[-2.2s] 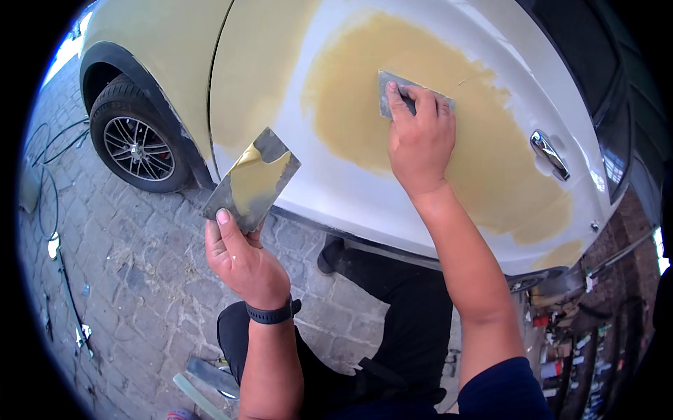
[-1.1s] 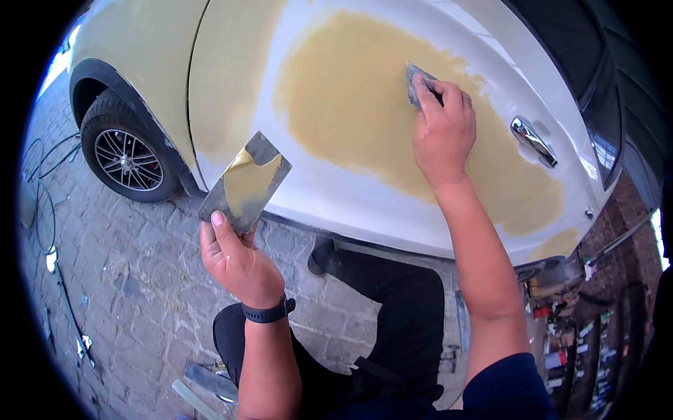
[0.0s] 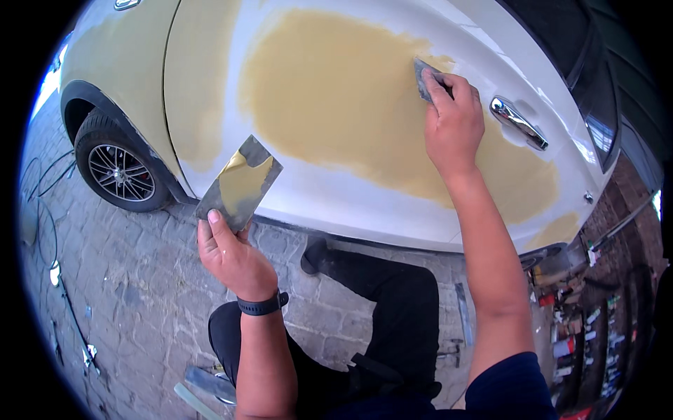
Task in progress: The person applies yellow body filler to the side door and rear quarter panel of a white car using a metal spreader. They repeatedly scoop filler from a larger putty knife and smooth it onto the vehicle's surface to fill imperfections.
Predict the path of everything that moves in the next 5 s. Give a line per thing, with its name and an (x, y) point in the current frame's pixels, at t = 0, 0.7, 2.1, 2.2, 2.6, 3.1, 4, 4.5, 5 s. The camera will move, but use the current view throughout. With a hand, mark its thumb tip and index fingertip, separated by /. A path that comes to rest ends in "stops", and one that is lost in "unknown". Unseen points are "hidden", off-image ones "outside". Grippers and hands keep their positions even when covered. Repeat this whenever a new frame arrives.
small metal spreader: (429, 81) (375, 187) (396, 194) (413, 175) (463, 110) (424, 169) (334, 189) (425, 68) (394, 90)
large putty knife with yellow filler: (240, 186) (245, 186) (245, 188) (241, 187) (245, 187) (242, 187) (300, 195) (253, 187) (247, 183)
left hand: (210, 214)/(221, 204) (213, 213)/(224, 204) (212, 213)/(222, 203) (208, 211)/(218, 202) (212, 212)/(223, 202) (208, 216)/(215, 204) (273, 209)/(286, 198) (221, 209)/(235, 199) (215, 208)/(227, 199)
right hand: (435, 99)/(426, 75) (364, 197)/(353, 180) (389, 203)/(382, 188) (416, 185)/(411, 164) (467, 130)/(463, 105) (413, 179)/(409, 162) (345, 202)/(331, 181) (433, 86)/(423, 64) (399, 105)/(388, 84)

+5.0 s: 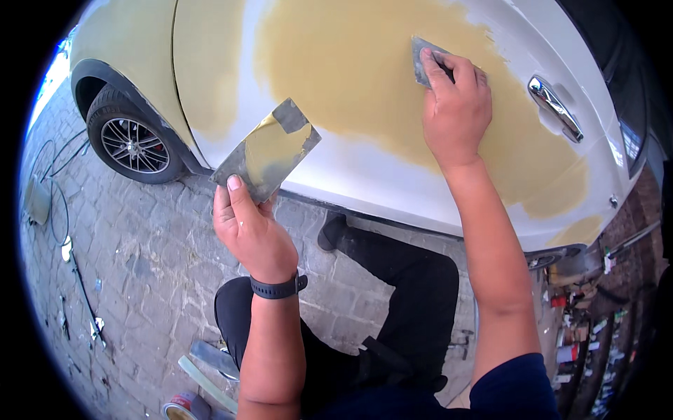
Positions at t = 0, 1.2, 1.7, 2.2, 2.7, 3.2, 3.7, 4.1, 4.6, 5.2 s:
small metal spreader: (431, 63) (433, 120) (421, 46) (389, 148) (401, 180) (432, 157) (453, 115) (392, 185) (442, 35) (371, 105)
large putty knife with yellow filler: (267, 152) (257, 153) (250, 152) (244, 154) (310, 185) (319, 185) (304, 172) (318, 185) (277, 166) (273, 172)
left hand: (231, 179)/(244, 169) (220, 182)/(234, 170) (214, 183)/(228, 171) (207, 188)/(219, 171) (263, 181)/(276, 167) (272, 173)/(292, 172) (257, 172)/(275, 171) (277, 174)/(293, 176) (234, 174)/(247, 166) (228, 181)/(242, 173)
right hand: (436, 80)/(425, 57) (440, 137)/(435, 113) (431, 66)/(418, 41) (376, 158)/(368, 142) (398, 192)/(396, 166) (442, 165)/(431, 146) (445, 129)/(437, 108) (403, 199)/(395, 184) (447, 53)/(440, 33) (359, 122)/(350, 100)

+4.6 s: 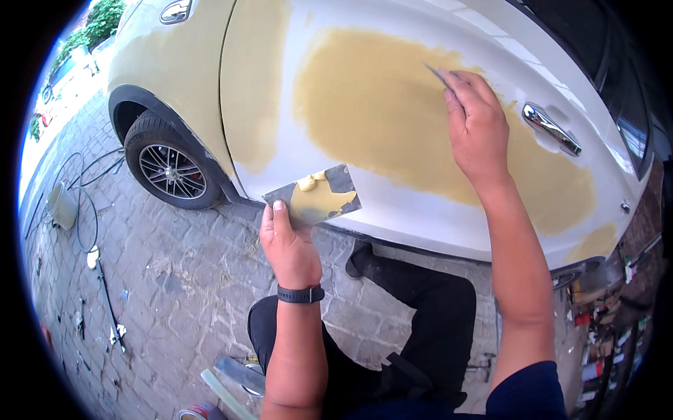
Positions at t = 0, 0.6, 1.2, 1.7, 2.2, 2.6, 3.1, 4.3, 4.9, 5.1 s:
small metal spreader: (442, 81) (390, 144) (381, 191) (383, 31) (355, 137) (375, 190) (404, 195) (465, 165) (459, 66) (442, 84)
large putty knife with yellow filler: (313, 196) (310, 201) (348, 219) (298, 202) (286, 205) (283, 207) (362, 230) (330, 232) (350, 225) (347, 224)
left hand: (277, 202)/(288, 196) (272, 207)/(284, 201) (307, 205)/(319, 200) (261, 209)/(271, 199) (247, 215)/(258, 204) (247, 215)/(260, 209) (335, 212)/(341, 208) (301, 221)/(313, 223) (316, 215)/(327, 213) (314, 214)/(325, 210)
right hand: (447, 96)/(440, 78) (381, 159)/(373, 141) (399, 197)/(379, 179) (395, 46)/(385, 30) (343, 154)/(336, 134) (355, 210)/(351, 202) (412, 205)/(406, 192) (478, 172)/(472, 156) (473, 85)/(465, 67) (455, 102)/(445, 82)

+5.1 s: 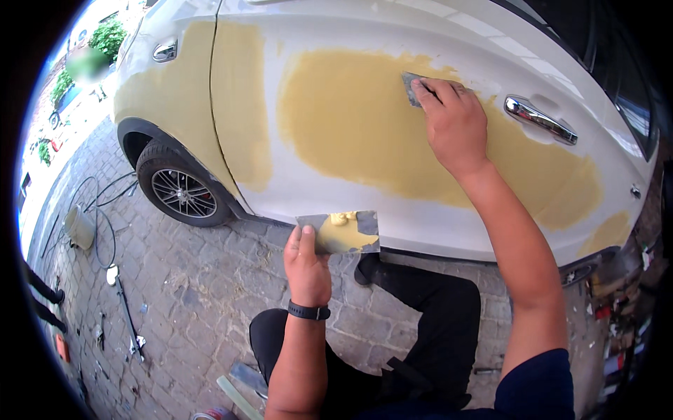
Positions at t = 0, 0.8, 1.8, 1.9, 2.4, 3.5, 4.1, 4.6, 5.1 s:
small metal spreader: (417, 89) (418, 189) (443, 240) (434, 270) (422, 244) (530, 156) (529, 155) (528, 155) (502, 191)
large putty knife with yellow filler: (339, 233) (337, 238) (390, 257) (386, 260) (391, 244) (387, 243) stops
left hand: (306, 226)/(318, 221) (305, 232)/(317, 227) (359, 238)/(370, 239) (355, 239)/(368, 238) (367, 248)/(378, 247) (362, 241)/(370, 245) stops
right hand: (432, 105)/(420, 87) (432, 198)/(423, 182) (449, 247)/(441, 229) (439, 271)/(428, 260) (416, 262)/(410, 245) (524, 166)/(521, 149) (525, 165)/(521, 149) (524, 166)/(521, 150) (494, 198)/(492, 185)

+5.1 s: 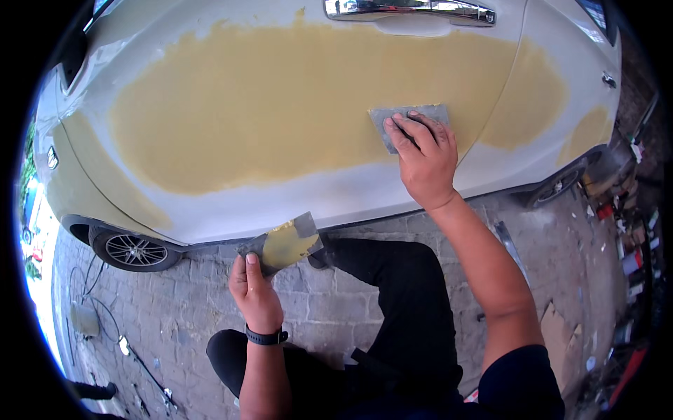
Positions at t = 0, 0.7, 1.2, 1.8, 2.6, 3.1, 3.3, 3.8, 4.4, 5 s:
small metal spreader: (409, 126) (421, 143) (469, 85) (393, 90) (460, 67) (399, 177) (399, 214) (366, 236) (474, 54) (467, 74)
large putty knife with yellow filler: (282, 245) (281, 243) (284, 240) (287, 241) (301, 256) (313, 248) (312, 243) (294, 240) (302, 236) (309, 237)
left hand: (248, 256)/(261, 254) (250, 253)/(260, 253) (252, 249)/(266, 252) (256, 250)/(267, 257) (262, 256)/(274, 248) (276, 252)/(288, 251) (282, 254)/(296, 257) (259, 255)/(269, 247) (269, 248)/(279, 242) (277, 248)/(285, 244)
right hand: (401, 138)/(390, 124) (418, 153)/(406, 137) (474, 80)/(465, 67) (411, 69)/(399, 66) (469, 87)/(458, 64) (416, 183)/(404, 167) (396, 226)/(390, 206) (394, 239)/(384, 225) (475, 68)/(462, 49) (471, 86)/(457, 69)

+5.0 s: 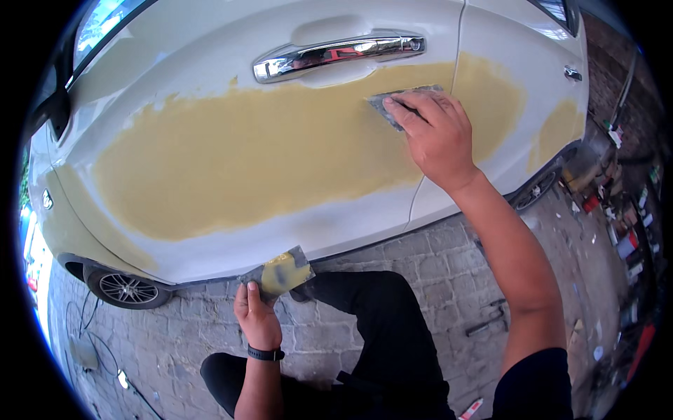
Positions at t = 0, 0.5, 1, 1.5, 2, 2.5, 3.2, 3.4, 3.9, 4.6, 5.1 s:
small metal spreader: (403, 106) (402, 92) (394, 145) (381, 200) (329, 257) (418, 140) (408, 95) (399, 134) (379, 196) (324, 285) (442, 77)
large putty knife with yellow filler: (278, 274) (279, 275) (281, 277) (287, 277) (294, 271) (276, 271) (297, 273) (297, 274) (294, 275) (305, 267) (293, 269)
left hand: (249, 285)/(257, 281) (250, 285)/(259, 280) (251, 286)/(260, 287) (256, 288)/(263, 285) (269, 283)/(280, 282) (250, 284)/(260, 279) (270, 283)/(280, 282) (269, 284)/(281, 284) (267, 284)/(277, 286) (280, 281)/(289, 276) (268, 279)/(279, 279)
right hand: (408, 117)/(390, 103) (406, 106)/(387, 91) (388, 156)/(377, 144) (372, 211)/(365, 200) (332, 273)/(313, 260) (419, 157)/(404, 139) (407, 108)/(391, 95) (393, 146)/(381, 134) (372, 204)/(365, 194) (351, 281)/(333, 268) (450, 90)/(432, 73)

